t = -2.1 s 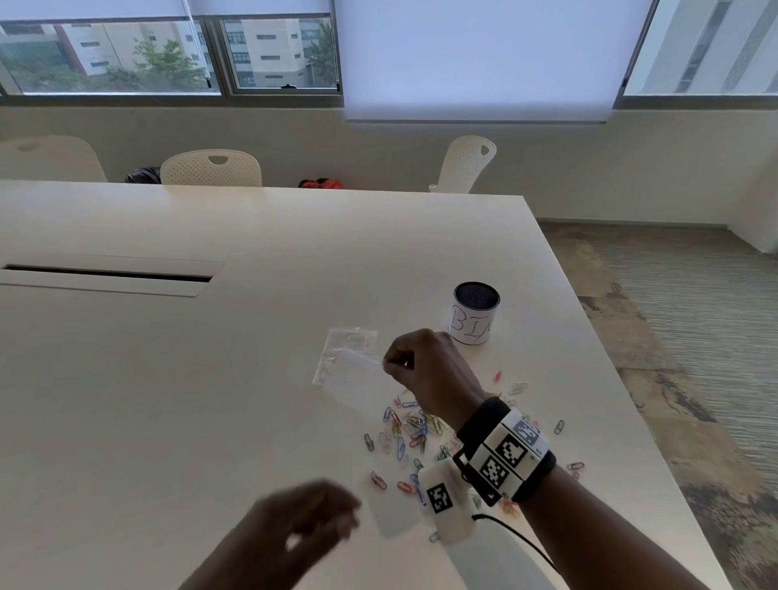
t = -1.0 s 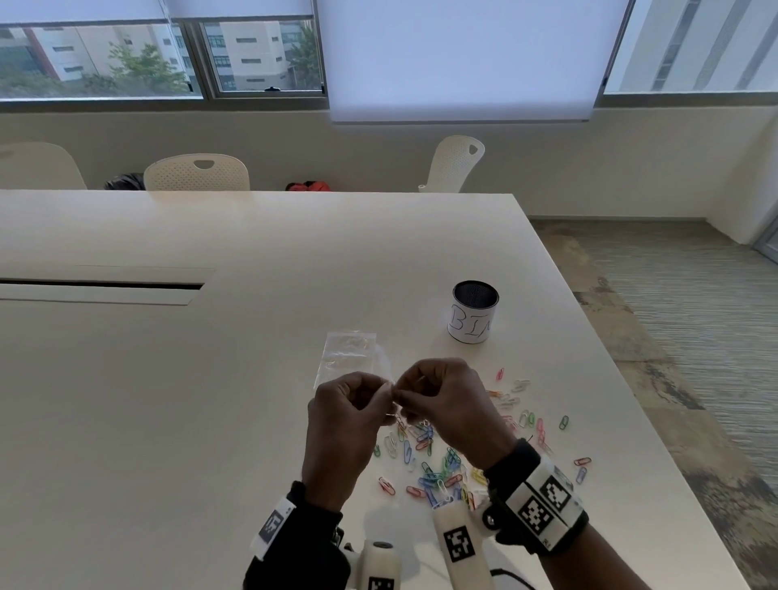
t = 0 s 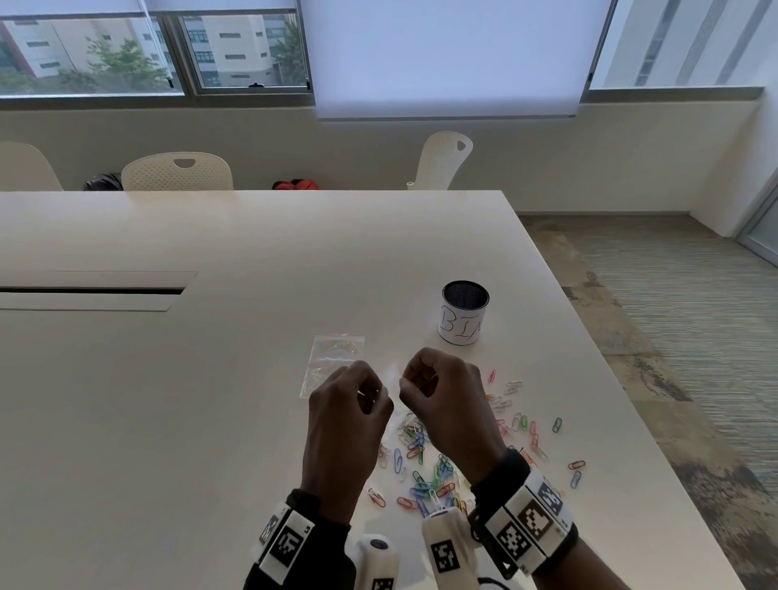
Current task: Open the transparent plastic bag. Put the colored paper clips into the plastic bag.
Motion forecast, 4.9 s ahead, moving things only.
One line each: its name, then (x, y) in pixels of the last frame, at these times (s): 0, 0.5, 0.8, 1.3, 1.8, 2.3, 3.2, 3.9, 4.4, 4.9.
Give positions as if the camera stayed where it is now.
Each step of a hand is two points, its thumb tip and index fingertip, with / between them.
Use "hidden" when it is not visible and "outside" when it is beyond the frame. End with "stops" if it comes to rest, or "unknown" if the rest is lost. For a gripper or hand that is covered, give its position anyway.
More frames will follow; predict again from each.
transparent plastic zip bag: (391, 383) (399, 368) (401, 360) (386, 392) (366, 405) (340, 416) (350, 415) (359, 413) stops
colored paper clips: (428, 468) (428, 468) (428, 468) (428, 468) (428, 468) (428, 468) (413, 416) (407, 382) (368, 405) (421, 463)
left hand: (384, 388)/(380, 397) (389, 372)/(382, 380) (392, 376)/(384, 377) (419, 459)/(386, 337) (379, 446)/(363, 375) (359, 449)/(344, 388) (368, 446)/(352, 390) (374, 445)/(359, 387) (380, 447)/(362, 385) (375, 443)/(361, 391)
right hand: (402, 380)/(404, 382) (398, 390)/(414, 369) (419, 377)/(427, 370) (407, 381)/(413, 381) (435, 370)/(438, 372) (410, 377)/(392, 368) (415, 413)/(411, 413) (415, 393)/(413, 385) (371, 395)/(365, 398) (368, 385)/(364, 380)

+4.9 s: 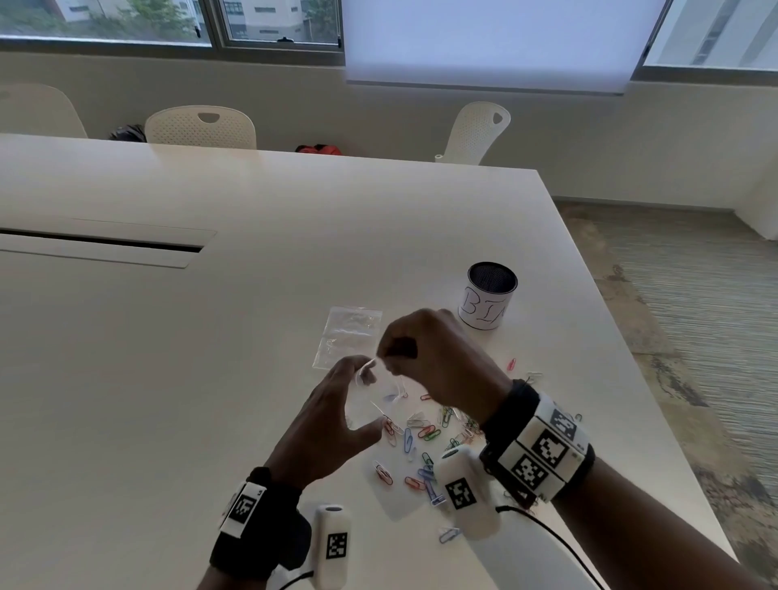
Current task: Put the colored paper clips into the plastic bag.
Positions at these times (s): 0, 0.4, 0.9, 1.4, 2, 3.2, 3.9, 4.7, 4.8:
transparent plastic zip bag: (371, 394) (364, 391) (365, 393) (369, 394) (372, 394) (381, 395) stops
colored paper clips: (430, 444) (430, 444) (397, 414) (413, 419) (426, 408) (453, 445) (453, 445) (462, 396) (464, 396)
right hand: (385, 363)/(382, 358) (397, 406)/(394, 382) (389, 419)/(384, 415) (410, 432)/(396, 417) (431, 412)/(427, 409) (409, 366)/(407, 357) (451, 419)/(458, 354) (469, 398)/(462, 397) (468, 399)/(464, 397)

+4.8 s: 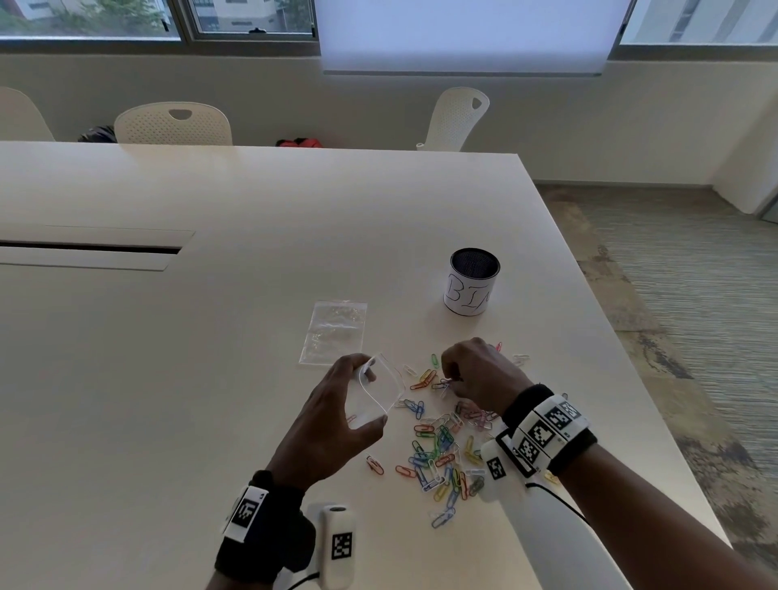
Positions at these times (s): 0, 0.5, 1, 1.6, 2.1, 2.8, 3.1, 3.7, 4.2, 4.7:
transparent plastic zip bag: (372, 391) (374, 388) (362, 395) stops
colored paper clips: (450, 382) (439, 364) (368, 372) (438, 434) (438, 434) (425, 395) (425, 401) (430, 394) (410, 364) (441, 446)
left hand: (384, 421)/(374, 368) (386, 418)/(375, 365) (381, 416)/(372, 364) (376, 417)/(364, 366) (368, 417)/(355, 365) (369, 416)/(355, 366) (371, 419)/(359, 367) (373, 418)/(359, 366) (378, 420)/(364, 369) (371, 418)/(358, 370)
right hand: (456, 385)/(452, 383) (433, 356)/(435, 345) (374, 373)/(371, 365) (435, 341)/(428, 333) (434, 373)/(417, 373) (411, 398)/(406, 386) (419, 422)/(408, 388) (434, 394)/(429, 388) (410, 355)/(408, 343) (383, 360)/(377, 350)

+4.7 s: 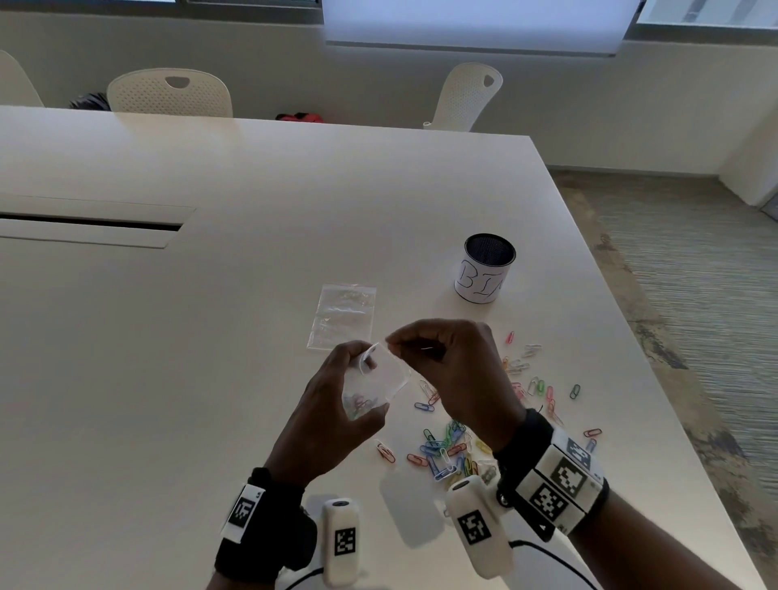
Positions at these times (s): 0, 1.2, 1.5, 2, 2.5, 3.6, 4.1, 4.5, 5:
transparent plastic zip bag: (373, 380) (370, 379) (370, 379) (375, 380) (376, 379) (369, 387) (382, 384) (390, 379) (396, 381)
colored paper clips: (452, 438) (452, 438) (453, 407) (451, 409) (457, 400) (382, 370) (484, 426) stops
left hand: (385, 407)/(373, 358) (376, 407)/(369, 354) (375, 407)/(369, 355) (380, 407)/(372, 356) (381, 409)/(372, 356) (384, 408)/(375, 355) (404, 405)/(389, 353) (402, 404)/(391, 353) (403, 408)/(396, 359)
right hand: (401, 349)/(394, 338) (433, 438)/(420, 375) (437, 421)/(430, 395) (447, 415)/(436, 402) (460, 400)/(455, 395) (389, 372)/(381, 361) (381, 395)/(375, 363) (512, 334)/(505, 322) (533, 354)/(505, 345)

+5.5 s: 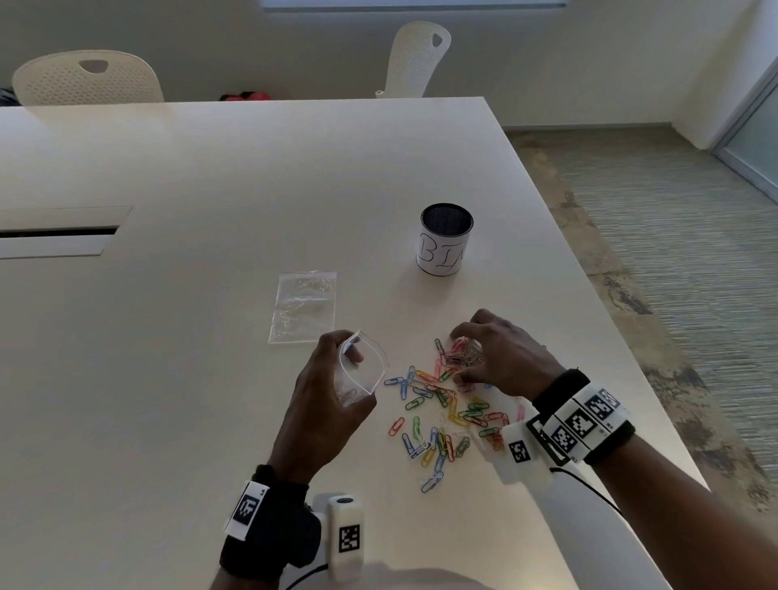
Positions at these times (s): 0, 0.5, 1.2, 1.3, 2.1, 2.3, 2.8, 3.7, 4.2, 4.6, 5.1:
transparent plastic zip bag: (360, 369) (356, 368) (355, 369) (356, 368) (353, 374) (354, 371) (354, 368) (353, 369) (352, 370) (355, 371) (346, 378)
colored paper clips: (462, 358) (456, 365) (437, 334) (415, 329) (420, 423) (420, 423) (420, 423) (427, 379) (435, 376) (421, 355) (351, 366)
right hand: (454, 379)/(452, 336) (455, 353)/(451, 358) (440, 343)/(440, 333) (418, 340)/(418, 326) (375, 351)/(365, 340) (420, 328)/(413, 317) (420, 400)/(428, 337) (433, 375)/(423, 374) (450, 370)/(442, 378) (428, 357)/(426, 352) (353, 364)/(345, 357)

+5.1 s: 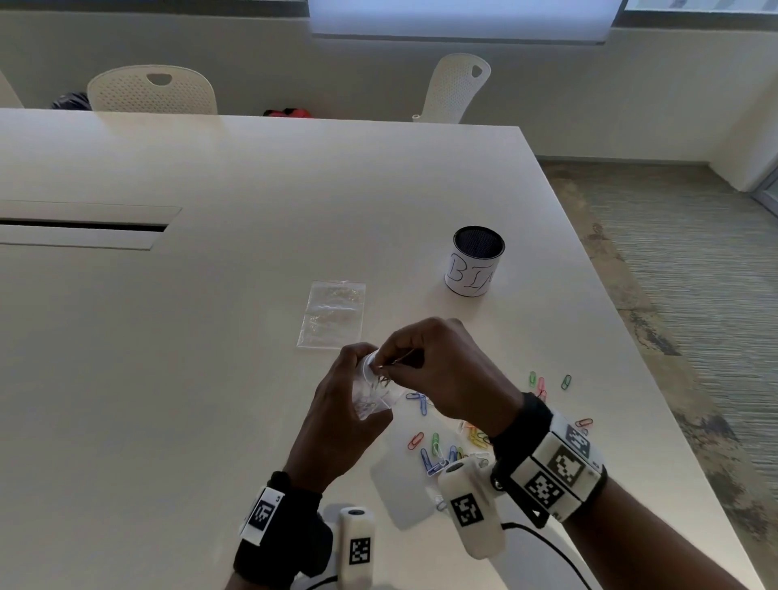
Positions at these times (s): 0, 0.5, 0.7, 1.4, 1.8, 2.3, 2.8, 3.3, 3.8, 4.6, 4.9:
colored paper clips: (383, 375) (466, 430) (466, 430) (428, 398) (466, 400) (463, 413) (463, 399) (459, 369) (385, 369) (454, 460) (454, 460)
right hand: (382, 373)/(375, 366) (416, 356)/(413, 345) (435, 361)/(433, 352) (414, 402)/(409, 387) (454, 416)/(448, 391) (461, 418)/(447, 404) (470, 396)/(465, 407) (465, 383)/(463, 375) (393, 379)/(384, 370) (416, 360)/(408, 352) (422, 430)/(411, 410)

